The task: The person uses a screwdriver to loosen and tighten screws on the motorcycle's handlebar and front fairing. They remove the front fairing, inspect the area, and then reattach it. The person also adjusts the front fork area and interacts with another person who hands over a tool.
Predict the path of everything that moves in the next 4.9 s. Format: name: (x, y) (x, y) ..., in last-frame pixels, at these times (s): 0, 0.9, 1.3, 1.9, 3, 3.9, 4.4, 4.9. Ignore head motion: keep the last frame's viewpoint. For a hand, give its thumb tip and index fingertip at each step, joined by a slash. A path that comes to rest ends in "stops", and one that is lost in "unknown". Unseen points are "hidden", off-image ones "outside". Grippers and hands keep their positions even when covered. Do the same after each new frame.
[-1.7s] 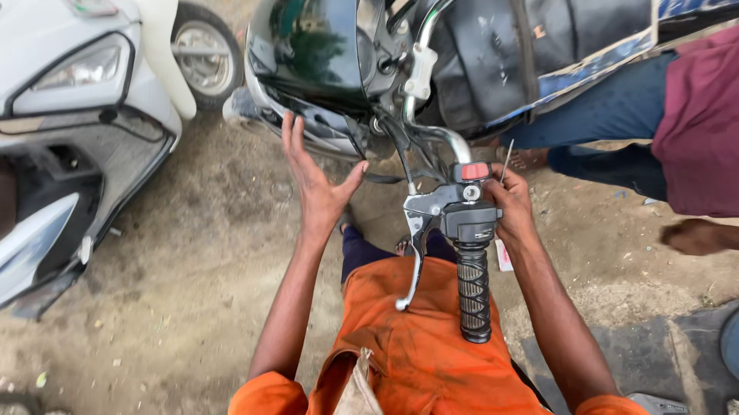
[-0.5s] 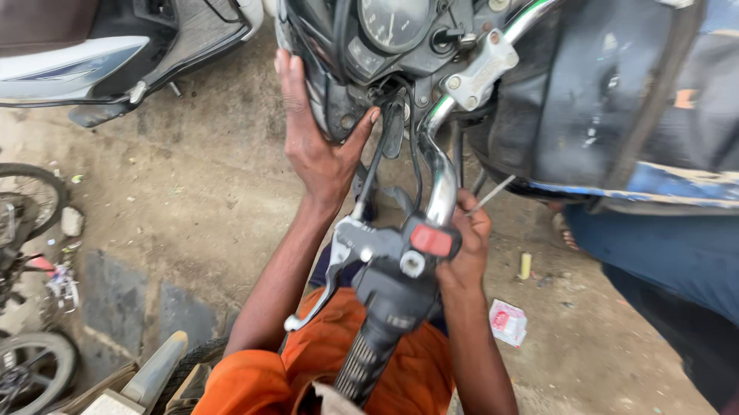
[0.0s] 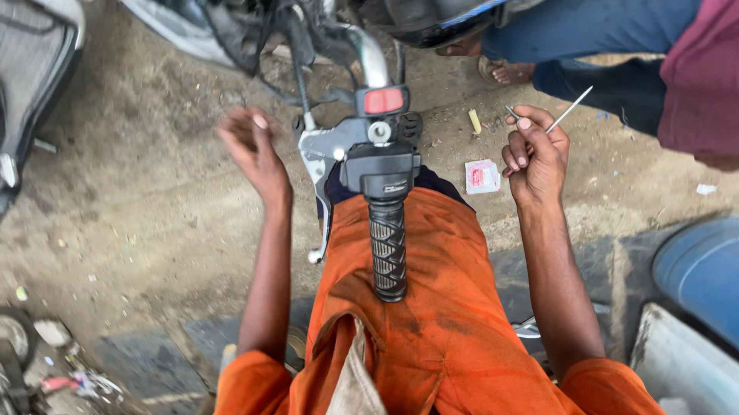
thin metal rod: (567, 112) (459, 200) (454, 209) (464, 268) (473, 165) (468, 159) (471, 187) (446, 216)
small metal screw: (512, 113) (427, 209) (394, 199) (351, 187) (386, 183) (384, 178) (400, 167) (406, 171)
left hand: (260, 122)/(250, 118) (424, 205)/(427, 204) (423, 201)/(428, 194) (361, 195)/(365, 189) (389, 186)/(391, 183) (387, 181)/(389, 178) (398, 170)/(405, 168) (404, 172)/(410, 172)
right hand: (527, 124)/(523, 112) (433, 214)/(434, 211) (432, 218)/(431, 216) (452, 266)/(453, 261) (469, 158)/(477, 160) (470, 155)/(472, 157) (471, 176)/(471, 179) (445, 216)/(449, 222)

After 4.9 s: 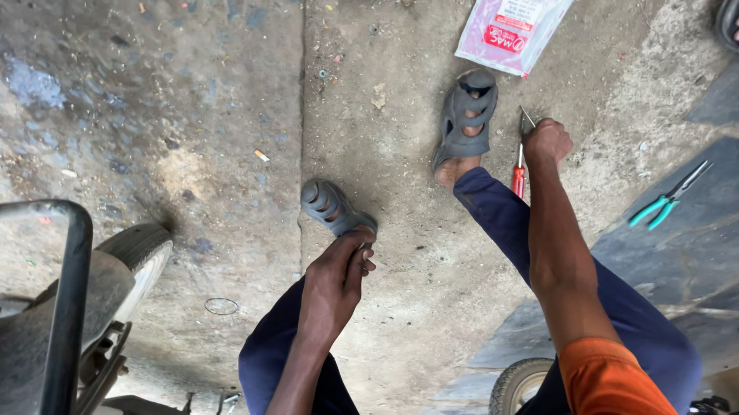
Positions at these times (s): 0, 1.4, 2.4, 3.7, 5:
red-handled screwdriver: (518, 167) outside hidden hidden hidden
left hand: (362, 252)/(369, 235) outside unknown

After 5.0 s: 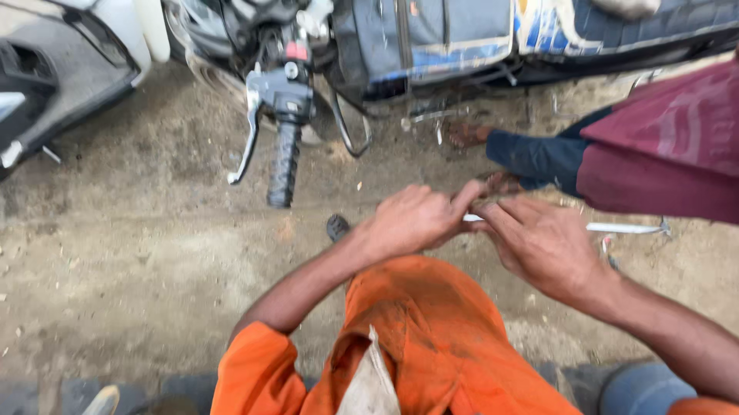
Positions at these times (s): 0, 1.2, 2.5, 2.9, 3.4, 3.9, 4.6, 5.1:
red-handled screwdriver: (473, 218) (541, 182) (553, 242) (543, 240) (553, 246) (550, 244) (550, 245) (529, 223)
small metal screw: hidden hidden (601, 105) (642, 95) (711, 78) (711, 78) (695, 93) (596, 72)
left hand: (483, 229)/(470, 193) (547, 177)/(543, 174) (577, 121)/(582, 123) (560, 119)/(566, 114) (612, 95)/(616, 90) (603, 96)/(605, 86) (665, 109)/(664, 79) (570, 65)/(576, 59)
right hand: (484, 231)/(489, 211) (551, 206)/(522, 213) (537, 267)/(529, 261) (528, 265)/(521, 259) (535, 273)/(528, 267) (533, 270)/(527, 264) (533, 271)/(526, 264) (519, 252)/(512, 246)

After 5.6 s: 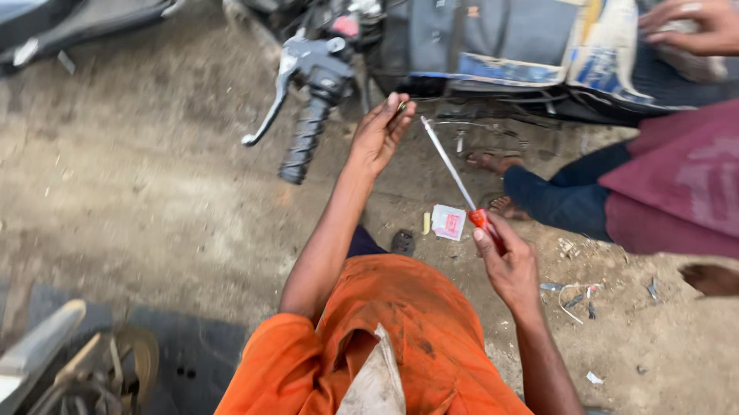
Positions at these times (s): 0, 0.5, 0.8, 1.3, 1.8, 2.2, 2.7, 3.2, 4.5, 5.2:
red-handled screwdriver: (470, 204) (432, 165) (427, 158) (375, 119) (406, 135) (397, 118) (390, 112) (381, 105) (361, 78) (373, 82)
small metal screw: (400, 107) (369, 94) (359, 94) hidden hidden hidden (320, 48) (313, 46) (289, 19) (293, 21)
left hand: (391, 99)/(403, 98) (369, 95)/(382, 92) (355, 98)/(368, 95) (274, 72)/(297, 52) (336, 76)/(345, 65) (324, 56)/(326, 37) (325, 68)/(326, 52) (323, 81)/(330, 62) (310, 36)/outside (313, 34)/outside
right hand: (475, 233)/(483, 211) (438, 186)/(447, 166) (440, 172)/(432, 158) (385, 138)/(380, 113) (419, 155)/(413, 136) (408, 136)/(402, 115) (402, 131)/(397, 111) (393, 121)/(388, 103) (378, 82)/(364, 81) (381, 98)/(388, 86)

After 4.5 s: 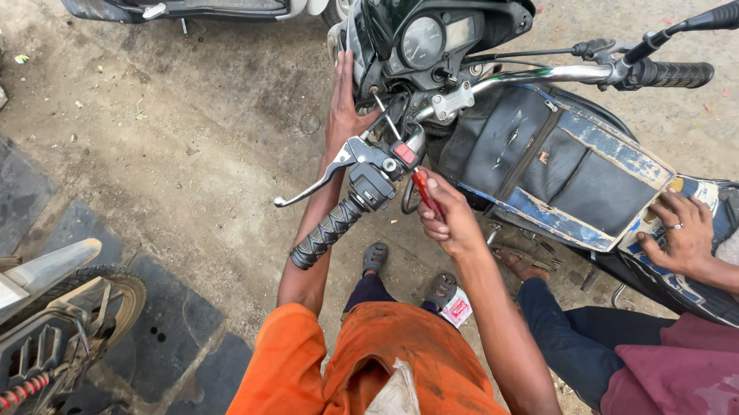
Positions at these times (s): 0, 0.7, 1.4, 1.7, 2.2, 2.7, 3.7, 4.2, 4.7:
left hand: (387, 110)/(346, 48) (391, 108)/(377, 47) (371, 101)/(370, 49) (388, 74)/(374, 31) (357, 85)/(357, 40) (388, 106)/(362, 52) (396, 101)/(369, 48) stops
right hand: (429, 184)/(418, 174) (427, 198)/(438, 188) (433, 189)/(416, 198) (426, 198)/(425, 193) (419, 198)/(428, 180) (427, 192)/(433, 190) (430, 187)/(421, 199) (424, 198)/(444, 199) (428, 193)/(436, 198)

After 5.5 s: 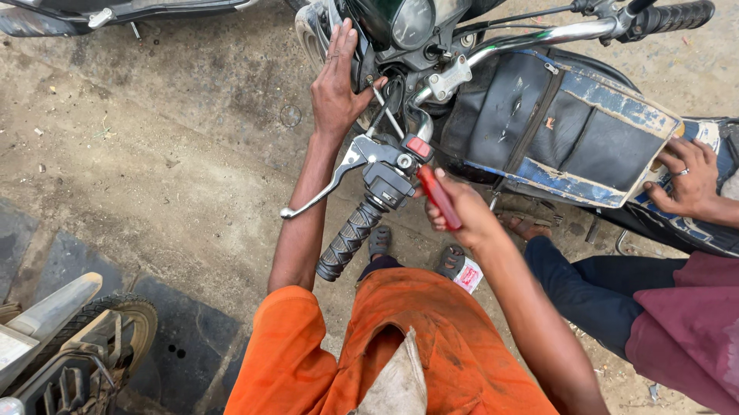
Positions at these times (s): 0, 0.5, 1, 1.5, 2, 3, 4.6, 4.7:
red-handled screwdriver: (420, 167) (422, 165) (426, 165) (432, 163) (442, 158) (453, 146) (442, 159) (437, 160)
small metal screw: (370, 80) (370, 80) (370, 79) (374, 77) (377, 74) (384, 67) hidden hidden
motorcycle front fairing with green visor: (360, 25) (362, 27) (364, 26) (372, 45) (388, 30) (387, 27) hidden (384, 69)
left hand: (387, 81)/(353, 30) (389, 82)/(353, 29) (387, 80)/(353, 29) (392, 76)/(359, 33) (414, 61)/(366, 3) (408, 59)/(368, 0) unknown
right hand: (440, 171)/(427, 190) (440, 174)/(421, 187) (436, 174)/(438, 178) (447, 167)/(438, 184) (457, 163)/(446, 181) (454, 159)/(470, 155) (454, 161)/(443, 168) (463, 163)/(440, 175)

